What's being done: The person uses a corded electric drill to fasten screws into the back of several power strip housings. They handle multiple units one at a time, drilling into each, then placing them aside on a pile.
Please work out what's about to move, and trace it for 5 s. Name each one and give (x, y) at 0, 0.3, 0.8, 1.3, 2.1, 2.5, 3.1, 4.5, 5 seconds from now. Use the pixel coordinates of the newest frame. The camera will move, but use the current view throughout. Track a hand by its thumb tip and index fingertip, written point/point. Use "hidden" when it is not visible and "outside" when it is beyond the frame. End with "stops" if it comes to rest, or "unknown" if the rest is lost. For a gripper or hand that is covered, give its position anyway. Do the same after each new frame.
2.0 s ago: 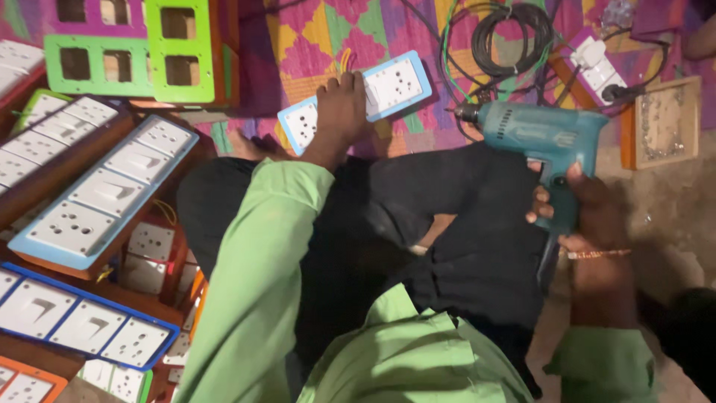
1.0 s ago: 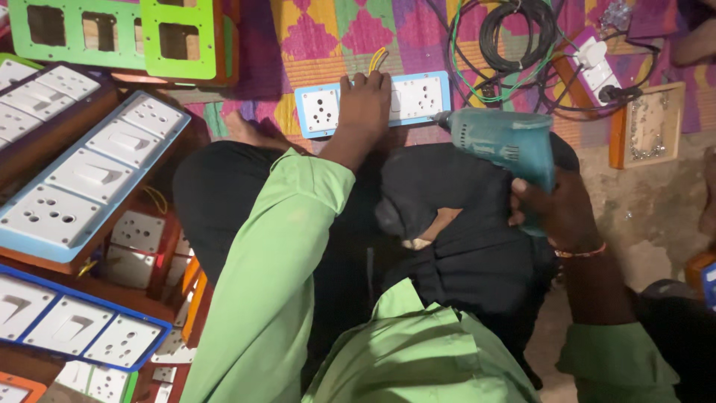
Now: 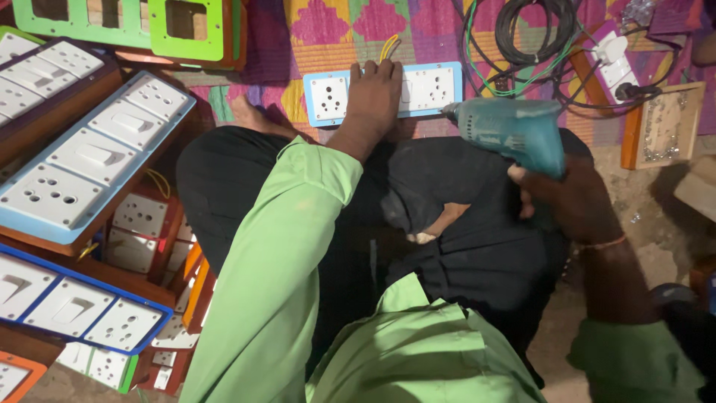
teal corded electric drill: (515, 129) (505, 111) (508, 101) (522, 53) (519, 50) (518, 51) (515, 45) (447, 53) (373, 51)
left hand: (393, 88)/(393, 66) (392, 85)/(394, 68) (398, 90)/(398, 64) (396, 94)/(398, 68) (398, 86)/(399, 66) (399, 85)/(399, 66) (399, 85)/(400, 63) (324, 82)/(310, 60) (333, 105)/(328, 86)
right hand: (517, 175)/(519, 184) (508, 153)/(531, 172) (511, 140)/(523, 146) (531, 86)/(536, 93) (526, 86)/(534, 95) (526, 86)/(532, 96) (521, 85)/(540, 98) (465, 103)/(477, 110) (391, 96)/(413, 99)

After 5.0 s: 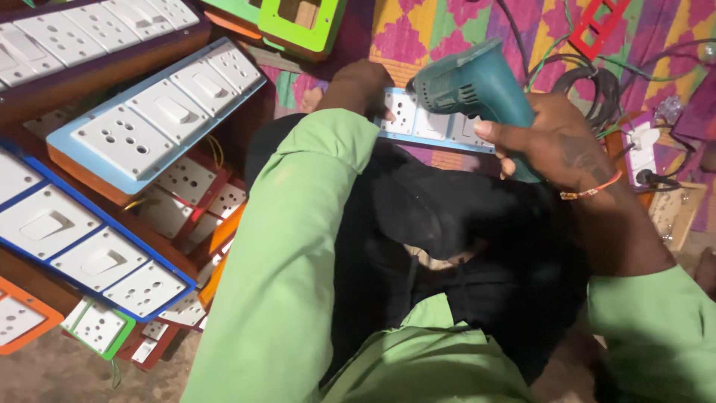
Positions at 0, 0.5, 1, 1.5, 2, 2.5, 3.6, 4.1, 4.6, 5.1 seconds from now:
teal corded electric drill: (472, 85) (470, 84) (465, 85) (460, 79) (474, 156) (463, 154) (470, 152) stops
light blue power strip: (439, 121) (440, 121) (442, 123) (444, 122) (452, 118) stops
left hand: (386, 118)/(385, 99) (388, 119)/(386, 100) (388, 119)/(382, 99) (386, 119)/(381, 98) (388, 116)/(380, 103) (390, 114)/(383, 109) (396, 114)/(386, 102) (399, 114)/(386, 99) (402, 110)/(386, 90) (397, 110)/(370, 85)
right hand: (478, 130)/(492, 137) (479, 126)/(492, 136) (470, 132)/(495, 144) (466, 123)/(492, 133) (487, 207)/(497, 211) (473, 201)/(481, 205) (479, 198)/(488, 207) (479, 200)/(487, 210) (484, 197)/(490, 204) (476, 196)/(482, 200)

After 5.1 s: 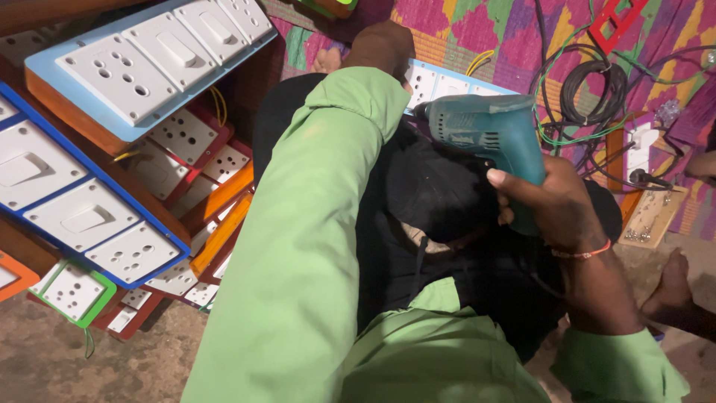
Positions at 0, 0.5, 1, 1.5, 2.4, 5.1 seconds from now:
teal corded electric drill: (489, 127) (482, 119) (480, 113) (622, 202) (599, 185) hidden
light blue power strip: (464, 93) (468, 94) (462, 95) (457, 101) (425, 69) outside
left hand: (405, 84)/(379, 53) (402, 69)/(400, 58) (398, 77)/(397, 57) (418, 114)/(446, 66) (381, 123)/(433, 40) (431, 189)/(427, 165)
right hand: (496, 176)/(498, 182) (481, 169)/(492, 171) (483, 159)/(500, 169) (650, 260)/(604, 240) (621, 233)/(575, 213) unknown

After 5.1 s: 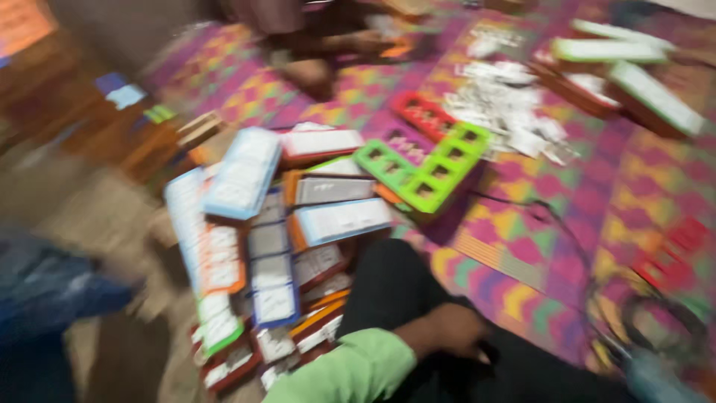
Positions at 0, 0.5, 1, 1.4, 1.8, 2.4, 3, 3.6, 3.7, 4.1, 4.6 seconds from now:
left hand: (483, 366)/(484, 347) (457, 350)/(469, 331) (452, 344)/(466, 325) (452, 343)/(465, 325) (457, 347)/(471, 329) (456, 348)/(472, 330) (463, 353)/(476, 333) (462, 353)/(474, 334) (463, 353)/(475, 334) (465, 354)/(475, 334) (483, 361)/(485, 345)

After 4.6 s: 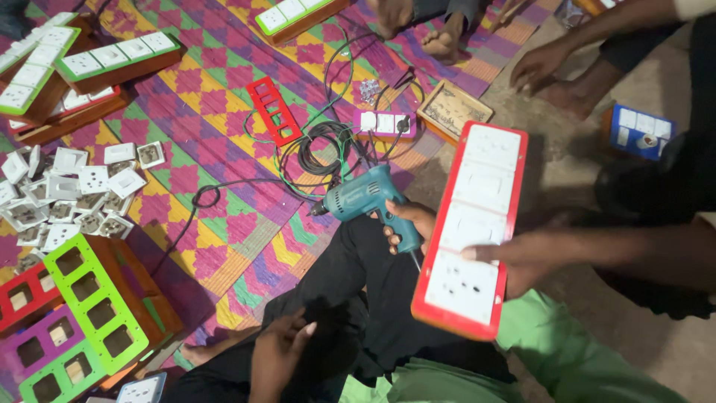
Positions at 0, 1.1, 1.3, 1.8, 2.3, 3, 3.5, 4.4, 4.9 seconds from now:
teal corded electric drill: (364, 196) (364, 197) (398, 203) (377, 194) (376, 193) (373, 197) (371, 198) (347, 223) (334, 233)
red power strip: (473, 229) (441, 204) (349, 209) (240, 243) (280, 260) (276, 259) (273, 260) (277, 266) (277, 265)
left hand: (313, 326)/(303, 313) (393, 269)/(396, 239) (305, 283)/(307, 251) (200, 304)/(207, 273) (234, 299)/(244, 276) (246, 301)/(233, 276) (275, 272)/(240, 246) (280, 260)/(263, 241) (283, 258)/(265, 239)
right hand: (445, 227)/(424, 251) (463, 217)/(440, 254) (403, 202)/(387, 211) (413, 192)/(392, 214) (411, 194)/(393, 209) (406, 202)/(387, 217) (404, 217)/(387, 219) (375, 258)/(372, 248) (364, 264)/(362, 253)

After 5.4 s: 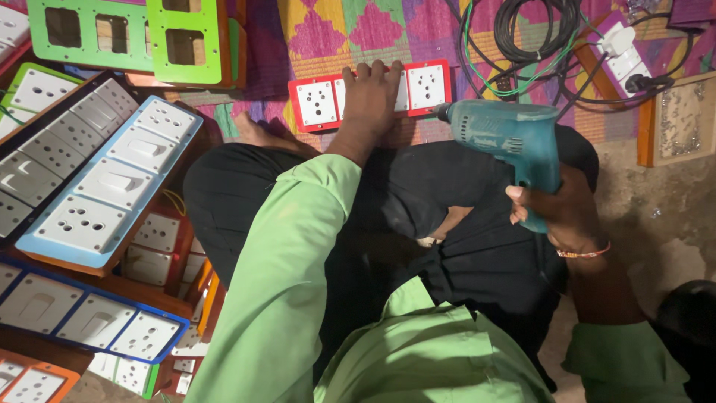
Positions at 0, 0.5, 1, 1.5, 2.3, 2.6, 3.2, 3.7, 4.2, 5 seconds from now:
teal corded electric drill: (509, 131) (499, 127) (482, 111) (488, 102) (496, 47) (493, 49) (490, 48) (485, 44) (524, 43) (442, 61)
red power strip: (370, 95) (370, 96) (372, 96) (373, 95) (375, 96) (375, 97) (374, 98) (376, 96) (379, 96) (402, 107)
left hand: (396, 103)/(395, 60) (391, 93)/(395, 58) (391, 86)/(396, 59) (393, 88)/(398, 60) (397, 94)/(411, 60) (398, 92)/(412, 60) (397, 93)/(412, 60) (396, 95)/(395, 64) (405, 99)/(402, 65) (339, 88)/(326, 71)
right hand: (511, 192)/(514, 179) (503, 187)/(507, 180) (496, 164)/(516, 167) (500, 156)/(512, 152) (501, 101)/(511, 92) (499, 102)/(509, 92) (496, 102)/(506, 99) (495, 99)/(513, 108) (532, 96)/(536, 93) (464, 117)/(468, 117)

